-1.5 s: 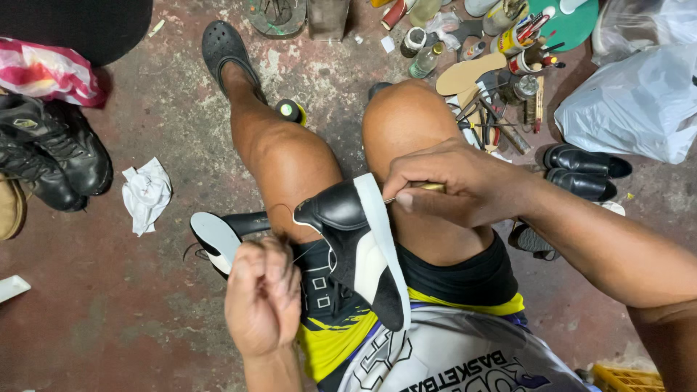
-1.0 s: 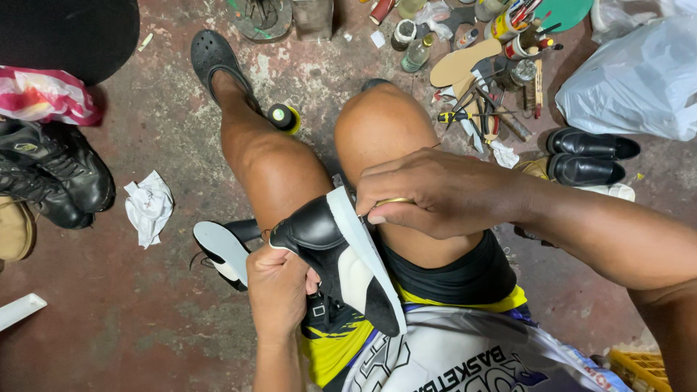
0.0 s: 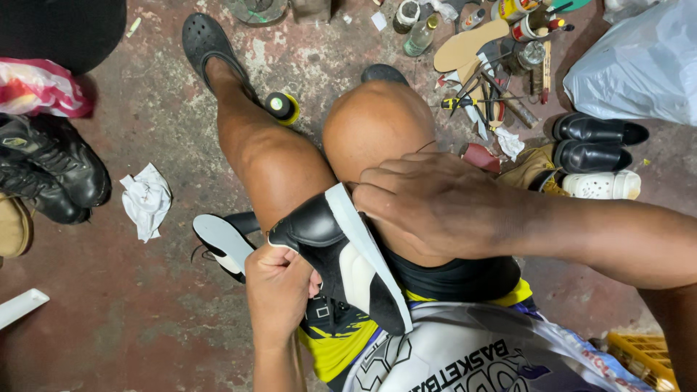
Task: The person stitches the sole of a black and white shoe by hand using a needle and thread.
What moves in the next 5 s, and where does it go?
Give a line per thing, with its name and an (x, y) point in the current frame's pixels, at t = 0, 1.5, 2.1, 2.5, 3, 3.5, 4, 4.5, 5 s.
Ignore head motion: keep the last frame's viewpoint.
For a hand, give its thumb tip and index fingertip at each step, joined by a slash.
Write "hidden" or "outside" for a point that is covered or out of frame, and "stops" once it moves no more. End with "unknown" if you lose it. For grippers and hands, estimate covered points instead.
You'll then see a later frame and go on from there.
black and white sneaker: (344, 257) (345, 237) (366, 259) (370, 255) (362, 253) (368, 251) (342, 263) (345, 255) (342, 264)
wooden-handled stitching awl: hidden (463, 187) (446, 207) hidden hidden hidden (391, 216) (392, 208) (417, 213)
black stitching thread: (423, 148) (418, 181) (403, 219) (387, 236) (375, 245) (413, 194) (378, 196) (380, 189) (374, 213)
left hand: (304, 254)/(312, 264) (407, 217)/(388, 198) (355, 242)/(362, 187) (401, 241)/(348, 162) (401, 245)/(354, 160) (330, 244)/(306, 223) (299, 261)/(297, 284) (261, 266)/(250, 256) (301, 256)/(297, 275)
right hand: (384, 225)/(365, 204) (425, 200)/(464, 181) (420, 236)/(421, 230) (395, 198)/(396, 188) (609, 95)/(640, 73) (417, 197)/(384, 176) (351, 247)/(350, 181) (359, 240)/(355, 172) (392, 256)/(374, 171)

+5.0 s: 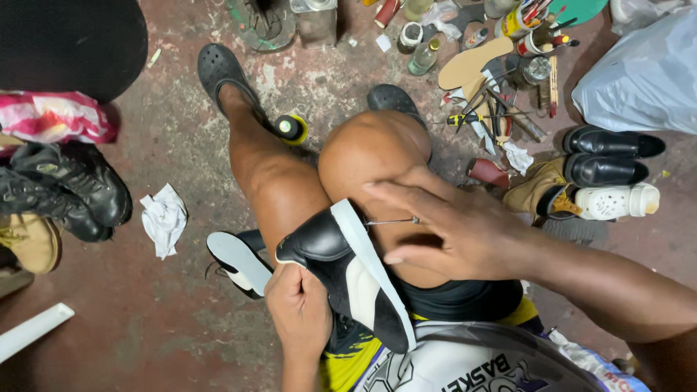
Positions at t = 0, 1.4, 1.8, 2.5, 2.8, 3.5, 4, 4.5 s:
black and white sneaker: (351, 272) (358, 267) (346, 258) (337, 262) (338, 263) (359, 243) (366, 244) (367, 241)
wooden-handled stitching awl: (416, 222) (423, 193) (488, 154) (408, 275) (411, 273) (416, 236) (409, 235) (431, 225)
black stitching thread: (376, 223) (385, 206) (439, 175) stops
left hand: (311, 266)/(307, 284) (323, 264)/(328, 244) (291, 258)/(304, 228) (285, 271)/(303, 231) (290, 270)/(306, 235) (362, 251)/(354, 243) (375, 250)/(368, 248) (377, 244)/(370, 247)
right hand: (394, 264)/(372, 184) (412, 160)/(411, 189) (488, 166)/(469, 157) (385, 279)/(353, 268) (389, 275)/(358, 263) (437, 240)/(411, 232) (423, 235)/(410, 226) (421, 238)/(418, 231)

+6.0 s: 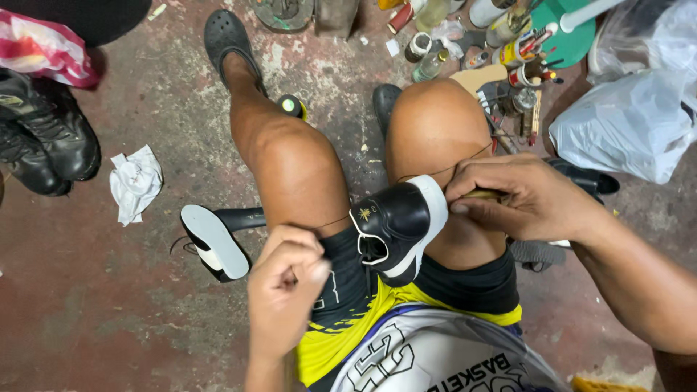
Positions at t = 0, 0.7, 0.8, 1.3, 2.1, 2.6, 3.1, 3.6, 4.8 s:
black and white sneaker: (399, 226) (419, 226) (414, 216) (409, 207) (372, 237) (364, 239) (365, 216) (373, 209) (400, 232)
wooden-handled stitching awl: (477, 195) hidden hidden hidden hidden (486, 178) (472, 193) (464, 197) (529, 206)
black stitching thread: (332, 222) hidden hidden hidden (432, 179) (440, 180) (450, 168) (451, 166) (468, 201)
left hand: (327, 264)/(321, 263) (391, 223)/(394, 230) (389, 217)/(392, 226) (388, 207)/(392, 208) (350, 246)/(354, 258) (328, 249)/(337, 242) (428, 216)/(426, 205) (444, 229)/(434, 204) (369, 225)/(373, 201)
right hand: (462, 213)/(452, 206) (391, 204)/(379, 197) (385, 209)/(373, 200) (364, 231)/(353, 215) (427, 230)/(439, 203) (455, 191)/(507, 180) (443, 210)/(491, 192) (433, 218)/(476, 201) (488, 210)/(489, 198)

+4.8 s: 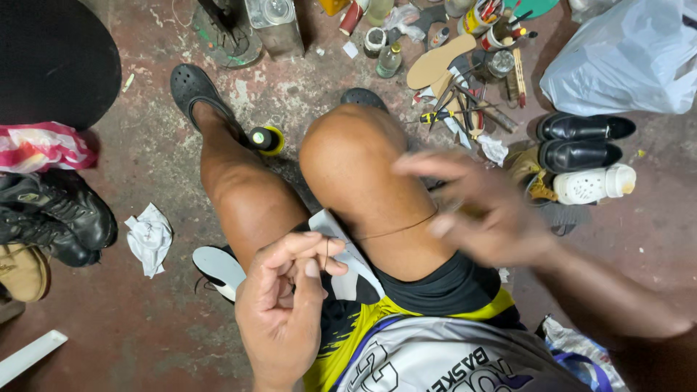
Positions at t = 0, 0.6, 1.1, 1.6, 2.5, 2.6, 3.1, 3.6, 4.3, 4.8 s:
black and white sneaker: (344, 264) (320, 254) (304, 257) (348, 260) (328, 257) (327, 256) (331, 258) (332, 265) (329, 277) (331, 261)
wooden-handled stitching awl: (468, 209) hidden hidden hidden (385, 218) (389, 216) (429, 219) (420, 183) (398, 202) (424, 202)
black stitching thread: (376, 234) (379, 263) (384, 218) (368, 227) (373, 218) (272, 273) (375, 217) (378, 220) (362, 212) (374, 213)
left hand: (311, 264)/(309, 239) (391, 269)/(330, 185) (388, 273)/(327, 185) (338, 271)/(320, 237) (241, 301)/(242, 300) (254, 295)/(240, 286) (304, 277)/(302, 275) (307, 288)/(308, 270) (320, 296)/(314, 281) (305, 266)/(315, 246)
right hand: (428, 221)/(426, 208) (373, 235)/(376, 229) (634, 60)/(647, 56) (398, 224)/(374, 197) (353, 264)/(332, 215) (359, 261)/(333, 205) (403, 262)/(365, 181) (400, 205)/(404, 214) (372, 216)/(391, 231) (429, 171)/(403, 195)

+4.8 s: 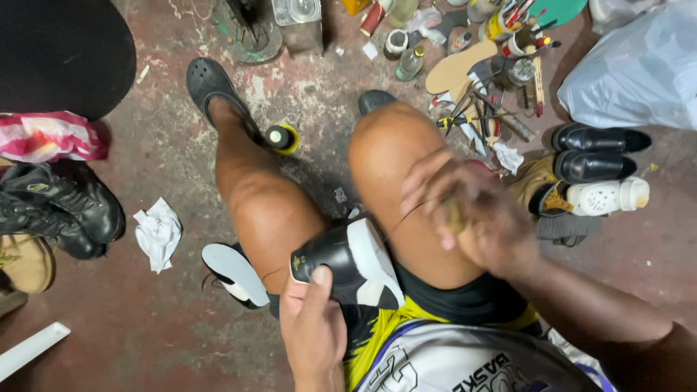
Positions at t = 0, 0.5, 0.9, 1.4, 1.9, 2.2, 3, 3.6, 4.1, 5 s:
black and white sneaker: (348, 266) (343, 291) (335, 293) (337, 280) (360, 269) (362, 266) (352, 265) (345, 258) (376, 258) (390, 241)
wooden-handled stitching awl: (453, 213) (416, 296) (409, 296) (396, 283) (419, 268) (416, 263) (430, 261) (403, 247) (444, 225) (466, 204)
black stitching thread: (401, 222) (428, 202) (428, 202) (428, 202) (428, 202) (428, 202) (428, 202) (428, 202) (322, 294) (296, 309)
left hand: (323, 269)/(332, 249) (308, 313)/(312, 268) (301, 315)/(306, 268) (359, 313)/(338, 272) (395, 297)/(374, 275) (395, 301)/(376, 274) (387, 290)/(372, 268) (371, 268)/(359, 254) (319, 306)/(331, 306) (277, 333)/(293, 332)
right hand: (461, 183)/(431, 205) (414, 296)/(386, 287) (389, 300)/(362, 294) (425, 286)/(396, 275) (439, 269)/(416, 263) (440, 270)/(416, 263) (420, 267)/(421, 264) (392, 255)/(393, 248) (436, 239)/(426, 234) (447, 220)/(443, 220)

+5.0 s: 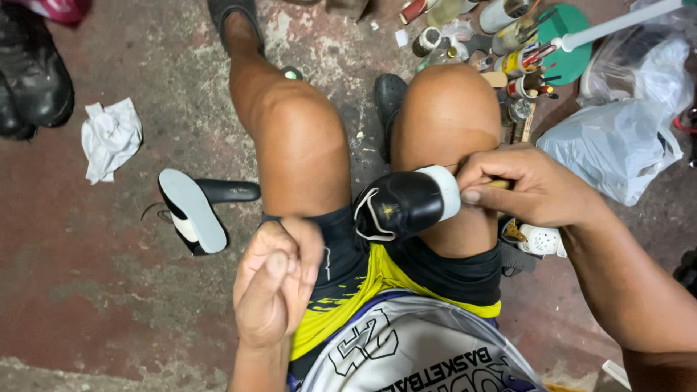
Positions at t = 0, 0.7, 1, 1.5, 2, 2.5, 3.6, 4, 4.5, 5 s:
black and white sneaker: (406, 204) (387, 218) (382, 218) (378, 220) (370, 213) (360, 221) (395, 210) (393, 212) (362, 213) (362, 209)
wooden-handled stitching awl: (492, 184) (456, 205) (451, 206) (447, 207) (443, 209) (490, 194) (495, 160) (512, 215) (450, 239) hidden
black stitching thread: (332, 226) (451, 162) (451, 162) (451, 162) (452, 167) (433, 190) (434, 170) (412, 209) (421, 250) (424, 227)
left hand: (287, 255)/(302, 260) (371, 234)/(366, 253) (368, 235)/(364, 252) (363, 241)/(353, 257) (348, 229)/(350, 243) (298, 225)/(299, 207) (389, 221)/(386, 191) (379, 219)/(385, 184) (450, 264)/(437, 169) (456, 266)/(441, 163)
right hand: (469, 195)/(464, 195) (454, 218)/(445, 212) (449, 220)/(444, 211) (444, 234)/(451, 209) (430, 237)/(477, 203) (462, 213)/(523, 199) (491, 163)/(499, 159) (479, 220)/(478, 174) (429, 247)/(428, 229) (645, 132)/(667, 131)

